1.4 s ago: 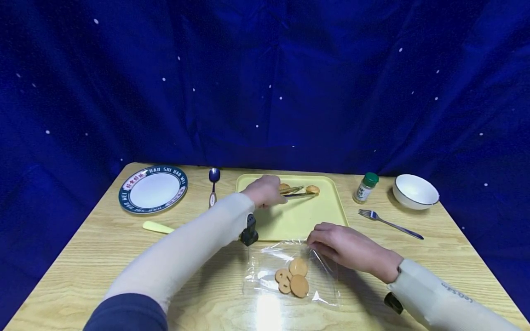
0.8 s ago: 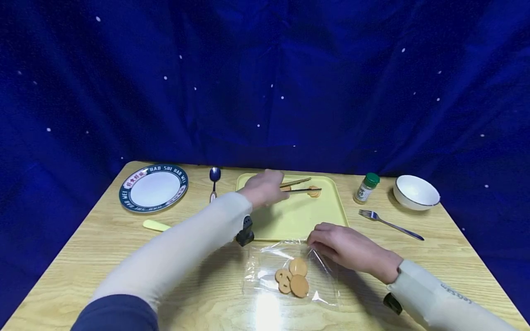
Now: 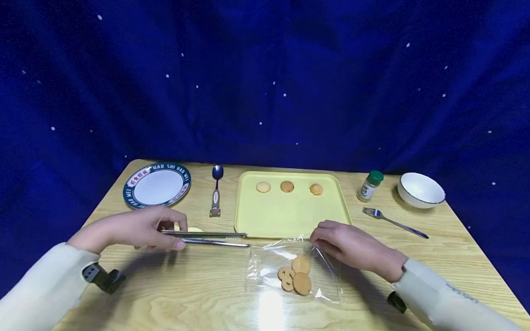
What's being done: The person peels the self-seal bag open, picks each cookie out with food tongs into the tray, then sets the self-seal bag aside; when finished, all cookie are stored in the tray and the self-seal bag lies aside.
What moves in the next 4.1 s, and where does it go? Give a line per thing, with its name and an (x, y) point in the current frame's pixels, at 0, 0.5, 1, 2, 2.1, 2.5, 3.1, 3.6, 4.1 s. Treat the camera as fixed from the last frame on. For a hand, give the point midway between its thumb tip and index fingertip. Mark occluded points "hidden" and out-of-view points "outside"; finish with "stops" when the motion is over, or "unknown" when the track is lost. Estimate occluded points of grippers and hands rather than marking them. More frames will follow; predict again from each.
metal food tongs: (204, 238) (225, 259) (241, 265) (242, 268) (241, 265) (233, 261) (202, 252) (209, 206) (237, 206)
pretzel-shaped cookie: (286, 278) (286, 278) (286, 278) (282, 286) (281, 283) (275, 276) (244, 262) (246, 202) (263, 199)
left hand: (190, 240) (210, 259) (227, 265) (225, 267) (223, 266) (217, 263) (181, 256) (199, 215) (224, 211)

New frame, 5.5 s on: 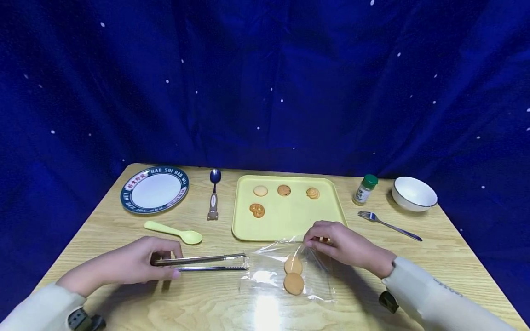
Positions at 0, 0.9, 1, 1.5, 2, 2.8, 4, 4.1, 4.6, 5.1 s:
metal food tongs: (199, 264) (249, 265) (251, 264) (248, 261) (240, 255) (190, 249) (257, 213) (257, 214) (252, 216) (217, 232)
round golden cookie: (292, 267) (292, 267) (291, 265) (290, 264) (285, 255) (235, 247) (288, 207) (287, 208) stops
left hand: (185, 265) (233, 268) (236, 267) (234, 263) (227, 260) (171, 256) (247, 215) (247, 216) (243, 217) (203, 237)

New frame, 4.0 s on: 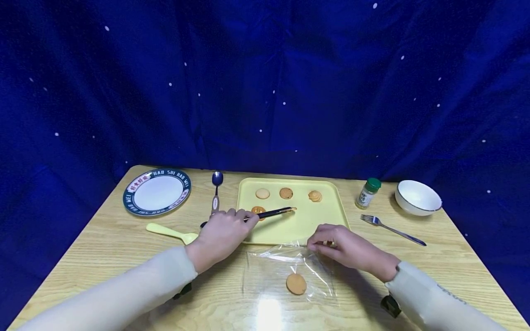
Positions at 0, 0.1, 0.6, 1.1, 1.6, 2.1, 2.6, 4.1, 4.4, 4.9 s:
metal food tongs: (258, 216) (258, 216) (254, 219) (218, 234) (206, 265) (242, 268) (255, 276) (243, 213) (278, 206) (291, 213)
clear self-seal bag: (289, 273) (289, 273) (289, 273) (288, 274) (289, 274) (288, 273) (290, 275) (303, 280) stops
round plain brown cookie: (296, 283) (296, 283) (296, 283) (296, 283) (296, 283) (296, 283) (297, 289) (284, 211) (313, 204) (320, 213)
left hand: (249, 218) (248, 219) (245, 220) (205, 240) (186, 264) (222, 269) (235, 274) (229, 222) (264, 211) (274, 213)
right hand: (309, 245) (309, 245) (308, 244) (308, 242) (308, 242) (306, 242) (305, 242) (319, 246) stops

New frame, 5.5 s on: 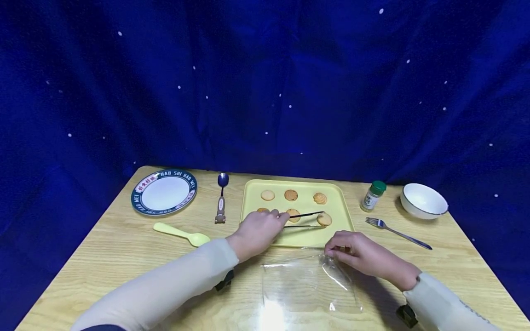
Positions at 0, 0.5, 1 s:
metal food tongs: (291, 221) (264, 223) (218, 277)
left hand: (281, 219) (254, 230) (211, 274)

